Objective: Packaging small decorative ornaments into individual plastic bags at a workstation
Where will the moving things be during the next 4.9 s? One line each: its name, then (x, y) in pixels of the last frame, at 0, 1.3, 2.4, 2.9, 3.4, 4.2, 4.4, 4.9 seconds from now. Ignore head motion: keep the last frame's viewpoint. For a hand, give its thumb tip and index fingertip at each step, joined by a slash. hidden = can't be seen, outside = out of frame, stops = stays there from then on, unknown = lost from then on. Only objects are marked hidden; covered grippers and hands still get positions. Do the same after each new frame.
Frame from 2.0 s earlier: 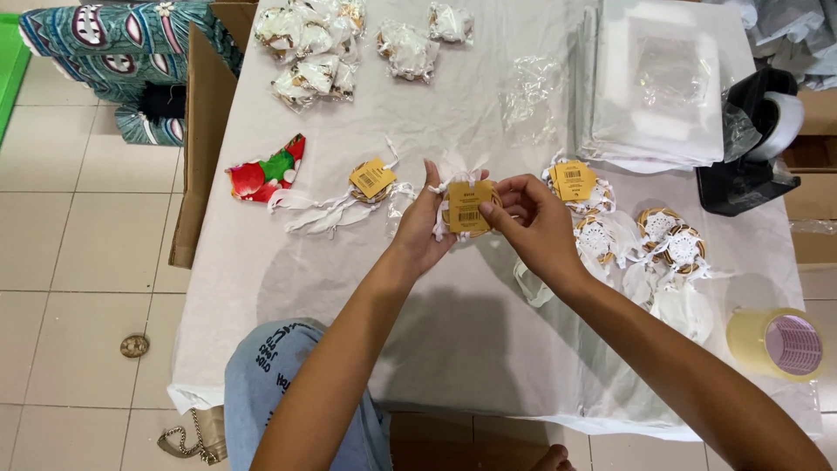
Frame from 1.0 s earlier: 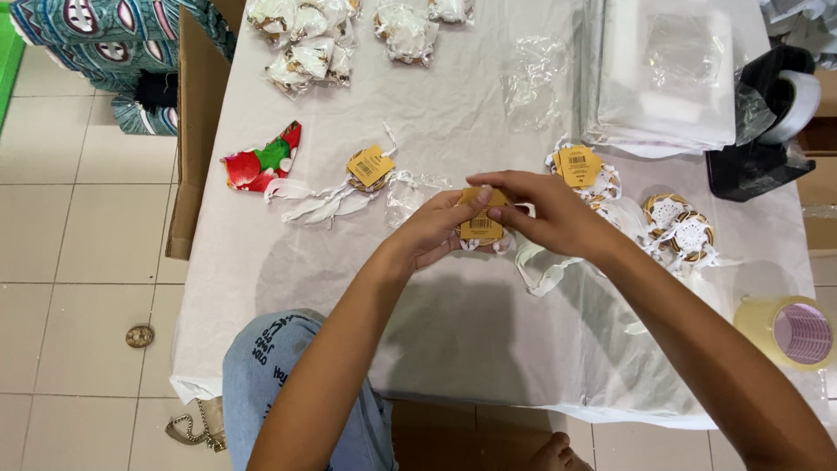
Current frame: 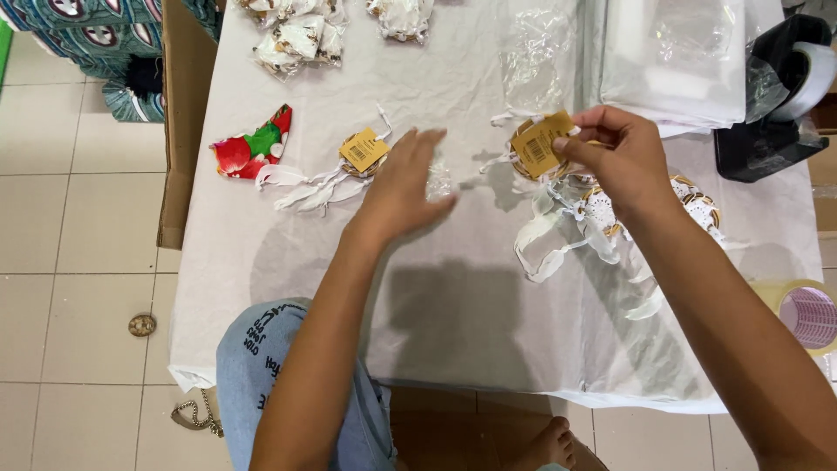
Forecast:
small white dreamcatcher with yellow tag: (539, 148) (505, 193) (532, 160) (491, 170) (487, 182) (483, 190) (486, 189) (490, 186)
small clear plastic bag: (430, 182) (455, 203) (458, 188) (461, 181) (459, 189) (471, 198) stops
left hand: (453, 202)/(443, 135) (488, 205)/(493, 186) (447, 216)/(453, 144) (459, 211)/(456, 151) (461, 210)/(461, 159) (485, 228)/(485, 132) (476, 216)/(467, 119) (472, 199)/(474, 139)
right hand: (557, 143)/(568, 124) (518, 191)/(520, 169) (543, 160)/(559, 149) (499, 175)/(517, 170) (493, 187)/(512, 180) (492, 201)/(499, 132) (495, 201)/(489, 146) (496, 198)/(497, 167)

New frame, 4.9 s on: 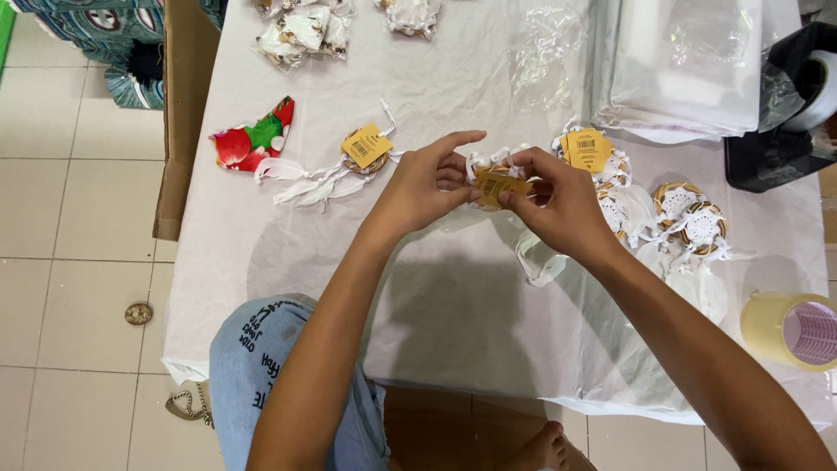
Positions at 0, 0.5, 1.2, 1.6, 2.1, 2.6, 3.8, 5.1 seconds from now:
small white dreamcatcher with yellow tag: (497, 184) (503, 182) (494, 197) (505, 180) (498, 184) (504, 179) (501, 191) (529, 164)
small clear plastic bag: (476, 198) (472, 202) (471, 213) (481, 190) (487, 193) (492, 186) (493, 188) (492, 125)
left hand: (478, 197)/(482, 136) (478, 172)/(487, 142) (481, 179)/(480, 124) (496, 220)/(502, 106) (478, 214)/(499, 110) (483, 207)/(506, 110) (466, 209)/(492, 153) (438, 133)/(372, 82)
right hand: (502, 197)/(505, 166) (513, 186)/(516, 171) (510, 192)/(486, 158) (516, 179)/(510, 140) (502, 185)/(505, 149) (510, 182)/(520, 143) (506, 193)/(508, 153) (527, 160)/(554, 139)

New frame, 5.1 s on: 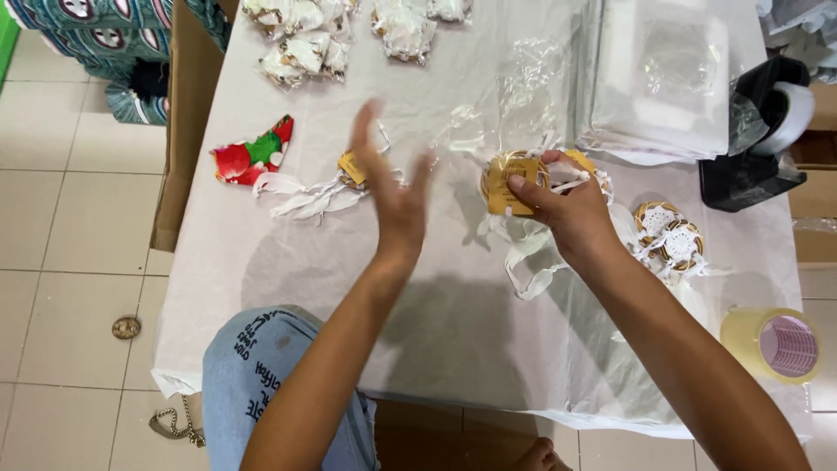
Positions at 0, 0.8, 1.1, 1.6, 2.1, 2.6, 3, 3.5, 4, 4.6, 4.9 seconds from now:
small white dreamcatcher with yellow tag: (514, 183) (469, 193) (469, 194) (479, 173) (455, 165) (448, 159) (448, 163) (446, 161) (446, 163) (476, 169) (476, 229)
small clear plastic bag: (479, 147) (432, 160) (437, 157) (454, 161) (441, 145) (445, 152) (448, 154) (450, 161) (452, 164) (477, 168) (476, 227)
left hand: (428, 152)/(367, 105) (434, 152)/(451, 135) (463, 163)/(470, 133) (463, 164)/(472, 126) (449, 157)/(462, 127) (462, 166)/(467, 136) (468, 173)/(483, 147) (474, 172)/(493, 147) (480, 171)/(505, 151) (455, 172)/(470, 168) (487, 199)/(490, 199)
right hand: (511, 180)/(537, 161) (481, 197)/(495, 159) (480, 193)/(498, 166) (493, 173)/(508, 164) (487, 176)/(492, 163) (476, 189)/(488, 165) (479, 185)/(495, 163) (486, 182)/(493, 160) (487, 185)/(501, 173) (518, 161)/(521, 153) (502, 199)/(492, 190)

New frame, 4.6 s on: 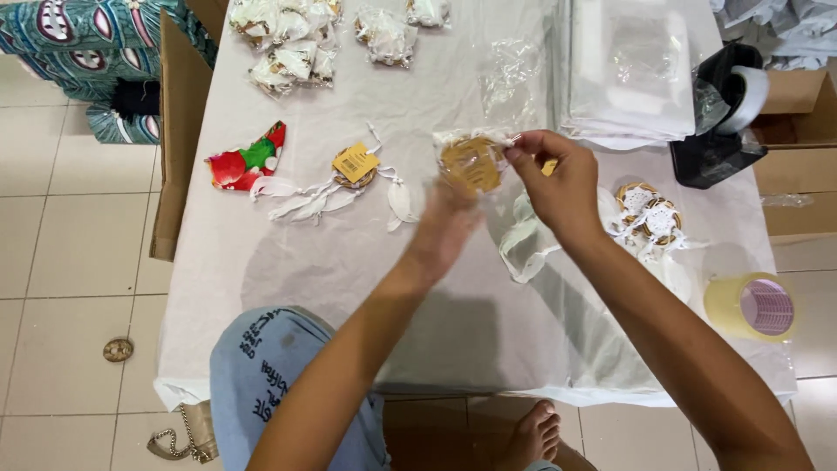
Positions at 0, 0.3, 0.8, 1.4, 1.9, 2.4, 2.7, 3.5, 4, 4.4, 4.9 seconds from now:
small white dreamcatcher with yellow tag: (471, 162) (475, 219) (475, 224) (481, 210) (470, 193) (468, 188) (464, 184) (465, 186) (468, 183) (469, 186) (471, 195)
small clear plastic bag: (472, 161) (475, 217) (474, 219) (479, 205) (470, 188) (467, 181) (462, 178) (465, 182) (468, 180) (469, 181) (471, 189)
left hand: (453, 164)/(467, 160) (484, 189)/(485, 190) (489, 211)/(489, 191) (466, 171)/(485, 175) (456, 152)/(470, 163) (450, 146)/(470, 153) (450, 137)/(470, 145) (468, 154)/(479, 150) (462, 146)/(474, 143) (466, 151)/(476, 149) (476, 159)/(487, 161)
right hand: (510, 152)/(512, 144) (497, 189)/(487, 180) (486, 198)/(486, 181) (486, 189)/(487, 169) (464, 183)/(471, 152) (457, 177)/(467, 141) (449, 174)/(463, 144) (478, 158)/(497, 128) (498, 152)/(507, 125) (489, 150)/(500, 132) (500, 147)/(505, 152)

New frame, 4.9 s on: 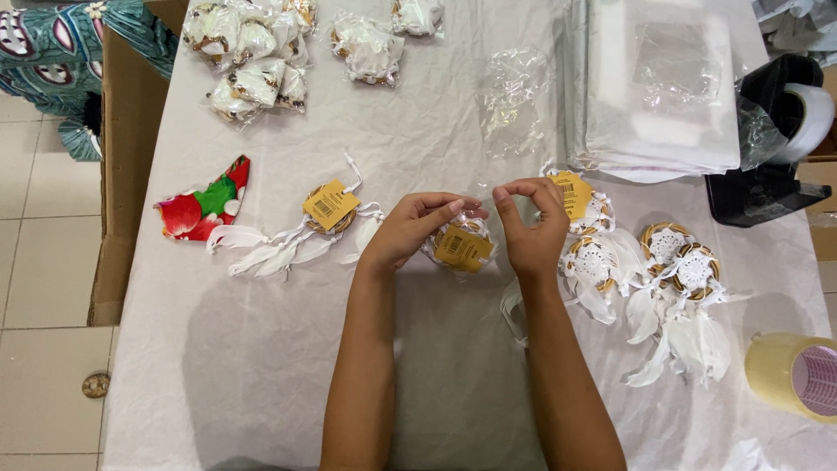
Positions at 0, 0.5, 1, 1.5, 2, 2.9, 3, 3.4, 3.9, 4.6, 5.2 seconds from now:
small white dreamcatcher with yellow tag: (462, 246) (453, 224) (464, 225) (465, 226) (470, 227) (473, 233) (473, 235) (471, 231) (470, 225) (470, 221) (462, 210)
small clear plastic bag: (462, 239) (453, 220) (464, 221) (465, 222) (470, 223) (473, 229) (473, 231) (471, 227) (470, 221) (469, 217) (462, 206)
left hand: (466, 204)/(480, 203) (443, 182)/(457, 175) (447, 185)/(460, 179) (454, 191)/(457, 180) (456, 192)/(459, 184) (455, 199)/(458, 188) (454, 200)/(455, 190) (452, 198)/(450, 190) (448, 194)/(443, 188) (458, 195)/(447, 179) (443, 185)/(431, 170)
right hand: (496, 189)/(502, 193) (503, 191)/(502, 177) (485, 195)/(495, 194) (487, 192)/(491, 183) (489, 194)/(501, 186) (500, 203)/(499, 206) (500, 205)/(500, 210) (499, 207)/(499, 216) (498, 198)/(494, 214) (504, 195)/(493, 213) (533, 190)/(515, 186)

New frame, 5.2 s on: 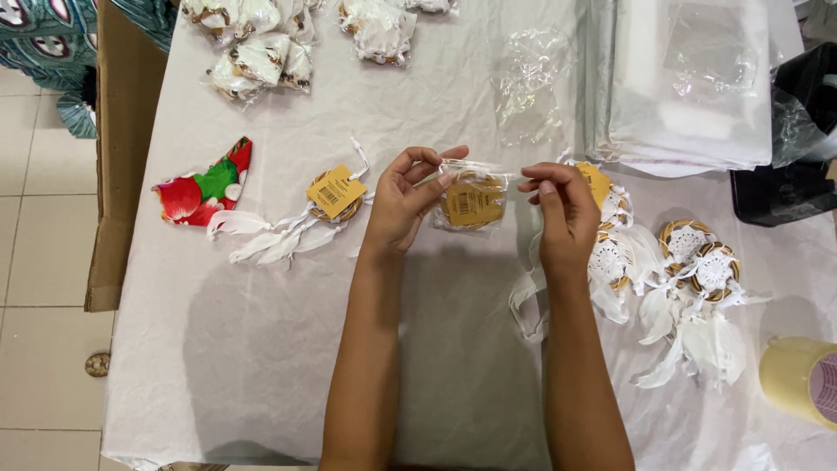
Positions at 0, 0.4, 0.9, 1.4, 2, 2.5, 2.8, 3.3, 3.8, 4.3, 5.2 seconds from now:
small white dreamcatcher with yellow tag: (472, 200) (484, 212) (495, 186) (470, 165) (478, 177) (478, 185) (476, 186) (469, 191) (491, 155) (413, 14) outside
small clear plastic bag: (472, 196) (484, 208) (495, 184) (470, 165) (478, 177) (478, 185) (476, 188) (469, 191) (491, 155) (413, 14) outside
left hand: (453, 174)/(440, 157) (466, 188)/(453, 164) (446, 162)/(447, 135) (448, 173)/(429, 125) (455, 173)/(455, 164) (472, 181)/(465, 173) (461, 178)/(458, 174) (444, 158)/(455, 157) (339, 137)/(396, 121) (354, 150)/(390, 131) (370, 152)/(395, 133)
right hand: (549, 181)/(529, 177) (509, 189)/(517, 187) (528, 180)/(536, 175) (531, 185)/(538, 153) (506, 186)/(512, 179) (505, 189)/(510, 184) (503, 191)/(506, 184) (495, 195)/(499, 192) (508, 187)/(518, 175) (424, 32)/(429, 25) (428, 407)/(452, 433)

